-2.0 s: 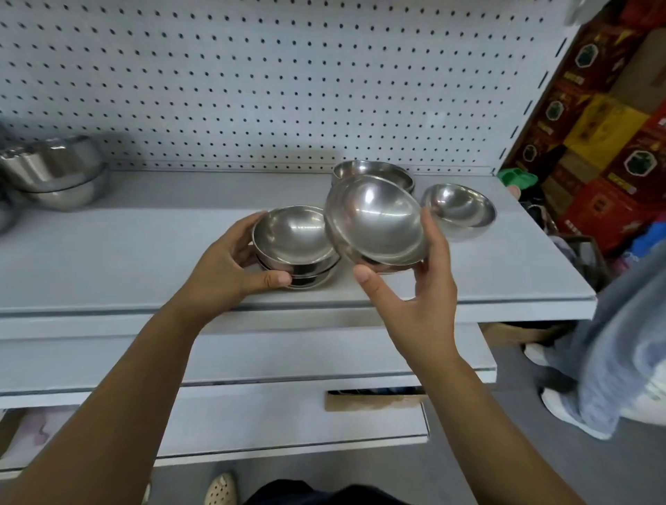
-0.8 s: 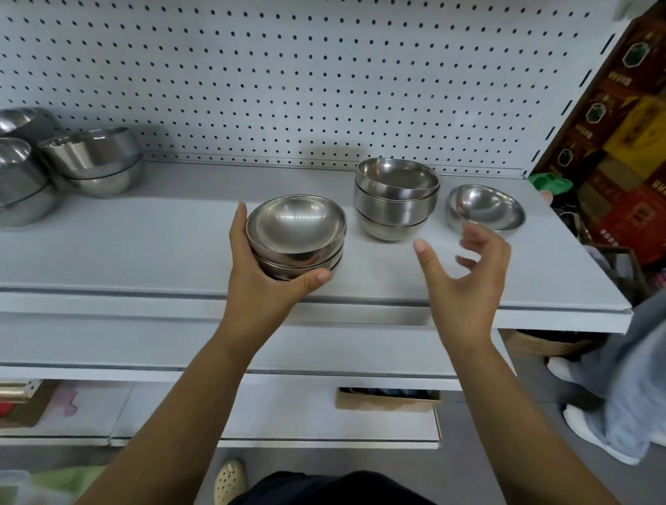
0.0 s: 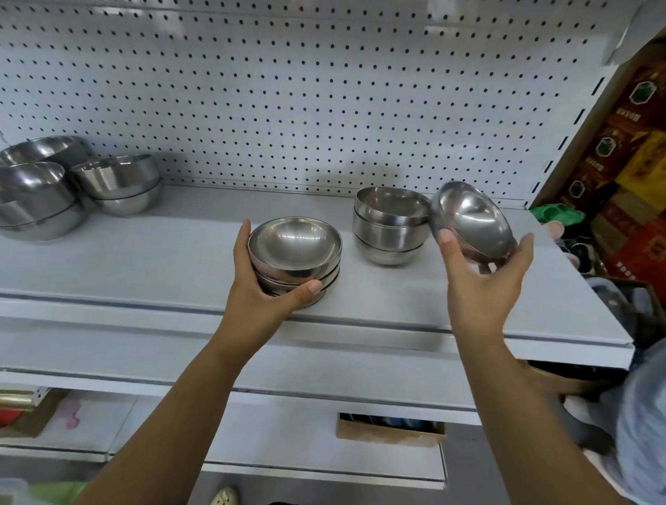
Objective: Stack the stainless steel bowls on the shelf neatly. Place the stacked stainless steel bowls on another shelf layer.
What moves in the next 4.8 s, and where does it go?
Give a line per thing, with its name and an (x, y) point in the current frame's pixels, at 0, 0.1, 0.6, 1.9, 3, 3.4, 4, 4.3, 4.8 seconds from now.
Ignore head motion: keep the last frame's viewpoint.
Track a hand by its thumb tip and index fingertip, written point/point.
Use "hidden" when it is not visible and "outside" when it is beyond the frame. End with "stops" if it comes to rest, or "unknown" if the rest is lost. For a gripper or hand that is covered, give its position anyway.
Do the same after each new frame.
nested pair of shallow steel bowls: (296, 289) (296, 291) (297, 294) (297, 291) (293, 292) (295, 292) (285, 287) (314, 308) outside
shallow steel bowl: (295, 250) (296, 248) (289, 254) (295, 274) (292, 273) (296, 275) (289, 271) (323, 294) outside
shallow steel bowl: (472, 223) (454, 209) (322, 204) (295, 235) (290, 257) (294, 260) (283, 250) (311, 270) outside
shallow steel bowl: (392, 206) (392, 206) (392, 206) (387, 201) (285, 213) (289, 216) (284, 204) (337, 224) (616, 502)
left hand: (318, 287)/(253, 217) (316, 288)/(252, 216) (273, 260)/(250, 221) (310, 282)/(269, 215) (290, 266)/(268, 215) (289, 257)/(260, 188) (278, 247)/(272, 182) (307, 262)/(330, 184) outside/(599, 408)
right hand: (443, 232)/(521, 228) (428, 232)/(507, 216) (306, 243)/(361, 178) (384, 217)/(389, 221) (303, 249)/(314, 204) (296, 317)/(342, 242) (289, 307)/(333, 253) (318, 325)/(389, 279) outside

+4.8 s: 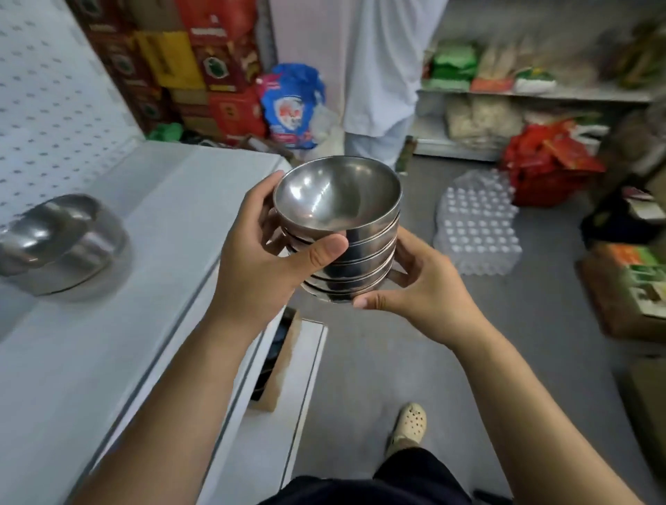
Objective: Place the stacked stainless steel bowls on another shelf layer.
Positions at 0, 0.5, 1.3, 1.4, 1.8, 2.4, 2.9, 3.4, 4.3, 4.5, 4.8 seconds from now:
nested pair of shallow steel bowls: (343, 288) (500, 189) (546, 88) (537, 75) (495, 36) outside outside outside outside outside outside
shallow steel bowl: (342, 269) (509, 169) (553, 72) (543, 60) (500, 23) outside outside outside outside outside outside
shallow steel bowl: (342, 250) (518, 151) (560, 58) (549, 46) (504, 11) outside outside outside outside outside outside
shallow steel bowl: (338, 198) (526, 111) (568, 31) (556, 20) outside outside outside outside outside outside outside
left hand: (344, 240)/(299, 176) (510, 155)/(470, 113) (559, 52)/(530, 37) (548, 37)/(522, 23) (502, 7)/outside outside outside outside outside outside outside
right hand: (359, 301)/(372, 229) (494, 210)/(510, 166) (538, 116)/(550, 88) (528, 100)/(542, 73) (491, 58)/(503, 37) (468, 10)/outside outside outside outside outside outside

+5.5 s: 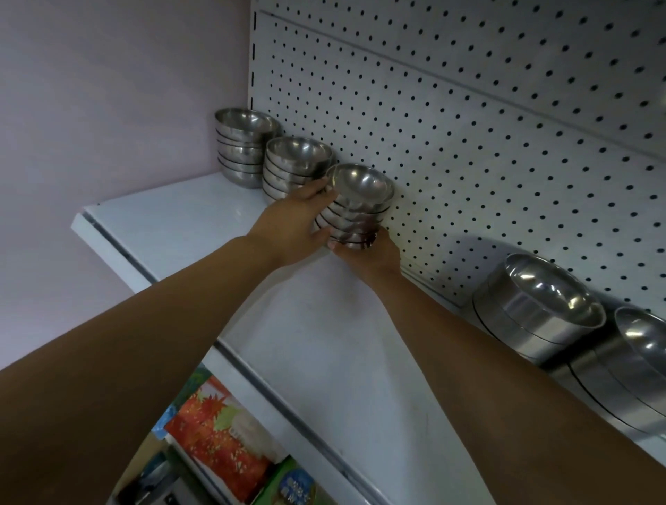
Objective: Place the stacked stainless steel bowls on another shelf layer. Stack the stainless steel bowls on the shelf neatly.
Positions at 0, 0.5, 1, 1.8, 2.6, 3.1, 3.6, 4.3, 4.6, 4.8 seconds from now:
nested pair of shallow steel bowls: (349, 235) (339, 249) hidden hidden hidden hidden hidden hidden hidden hidden
shallow steel bowl: (352, 222) (342, 232) hidden hidden hidden hidden hidden hidden hidden hidden
shallow steel bowl: (355, 210) (345, 220) hidden hidden hidden hidden hidden hidden hidden hidden
shallow steel bowl: (360, 186) (350, 199) hidden hidden hidden hidden hidden hidden hidden hidden
left hand: (328, 229)/(333, 187) (227, 326)/(213, 283) outside unknown
right hand: (330, 244)/(362, 230) (289, 312)/(321, 280) outside unknown

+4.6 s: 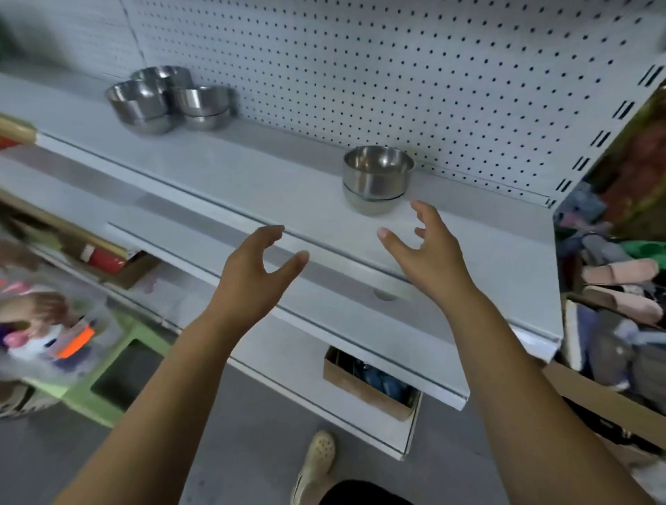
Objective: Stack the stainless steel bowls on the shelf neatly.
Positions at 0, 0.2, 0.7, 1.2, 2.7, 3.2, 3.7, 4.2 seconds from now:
straight-sided steel bowl: (377, 172) (377, 172) (370, 154) (261, 151) (236, 143) (232, 159) (229, 154) (204, 146)
straight-sided steel bowl: (202, 99) (202, 99) (202, 99) (202, 99) (202, 77) (232, 124) (234, 124) (207, 117)
left hand: (304, 252)/(283, 225) (306, 225)/(288, 203) (298, 193)/(291, 186) (210, 133)/(214, 143) (187, 95)/(182, 88) (204, 129)/(203, 121) (183, 113)/(187, 102) (139, 110)/(124, 97)
right hand: (382, 228)/(411, 200) (365, 194)/(400, 165) (342, 171)/(368, 172) (238, 163)/(264, 161) (204, 151)/(251, 125) (204, 153)/(260, 118) (199, 148)/(256, 115) (168, 139)/(227, 105)

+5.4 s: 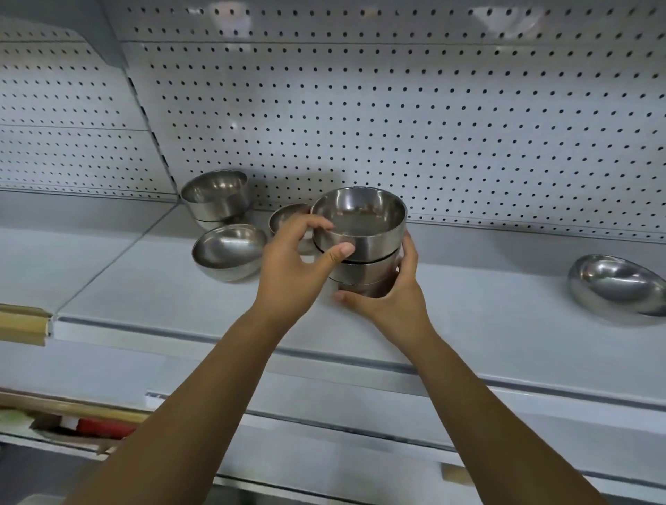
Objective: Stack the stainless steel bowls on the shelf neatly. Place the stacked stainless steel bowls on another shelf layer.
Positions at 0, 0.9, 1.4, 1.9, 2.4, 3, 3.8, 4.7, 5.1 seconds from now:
straight-sided steel bowl: (362, 288) (350, 283) (349, 281) (351, 282) (354, 284) (360, 282) (593, 440) hidden hidden
straight-sided steel bowl: (362, 271) (353, 266) (351, 265) (353, 267) (355, 269) (359, 268) (595, 419) hidden hidden
straight-sided steel bowl: (359, 223) (356, 220) (356, 221) (356, 221) (359, 244) (359, 244) (610, 392) hidden hidden
straight-sided steel bowl: (216, 195) (216, 195) (219, 188) (240, 170) (354, 189) (360, 195) (658, 322) hidden hidden
left hand: (346, 248)/(331, 233) (241, 198)/(231, 195) (233, 194)/(218, 205) (257, 179)/(236, 177) (342, 203)/(329, 196) (363, 233)/(323, 184) (617, 357)/(554, 263) unknown
right hand: (334, 299)/(398, 227) (326, 293)/(402, 220) (327, 292)/(402, 221) (328, 292)/(402, 221) (330, 292)/(399, 221) (336, 291)/(392, 230) (557, 448)/(632, 349) unknown

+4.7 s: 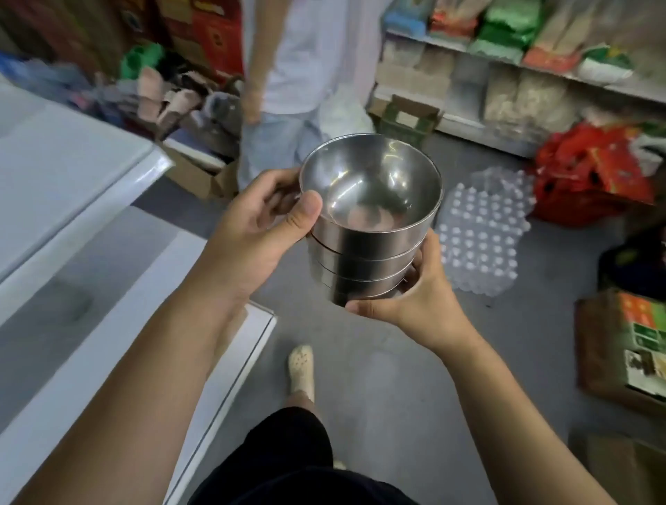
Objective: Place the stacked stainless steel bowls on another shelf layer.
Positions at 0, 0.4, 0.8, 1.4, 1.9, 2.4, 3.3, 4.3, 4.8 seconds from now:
straight-sided steel bowl: (359, 289) (401, 140) (449, 71) outside outside outside outside outside outside
straight-sided steel bowl: (361, 280) (406, 131) (454, 62) outside outside outside outside outside outside
straight-sided steel bowl: (364, 266) (413, 112) (463, 43) outside outside outside outside outside outside
straight-sided steel bowl: (370, 196) (437, 35) outside outside outside outside outside outside outside
left hand: (324, 192)/(318, 175) (403, 20)/(402, 25) outside outside outside outside outside outside outside
right hand: (353, 304)/(398, 227) (393, 158)/(446, 113) (442, 85)/(489, 46) outside outside outside outside outside outside

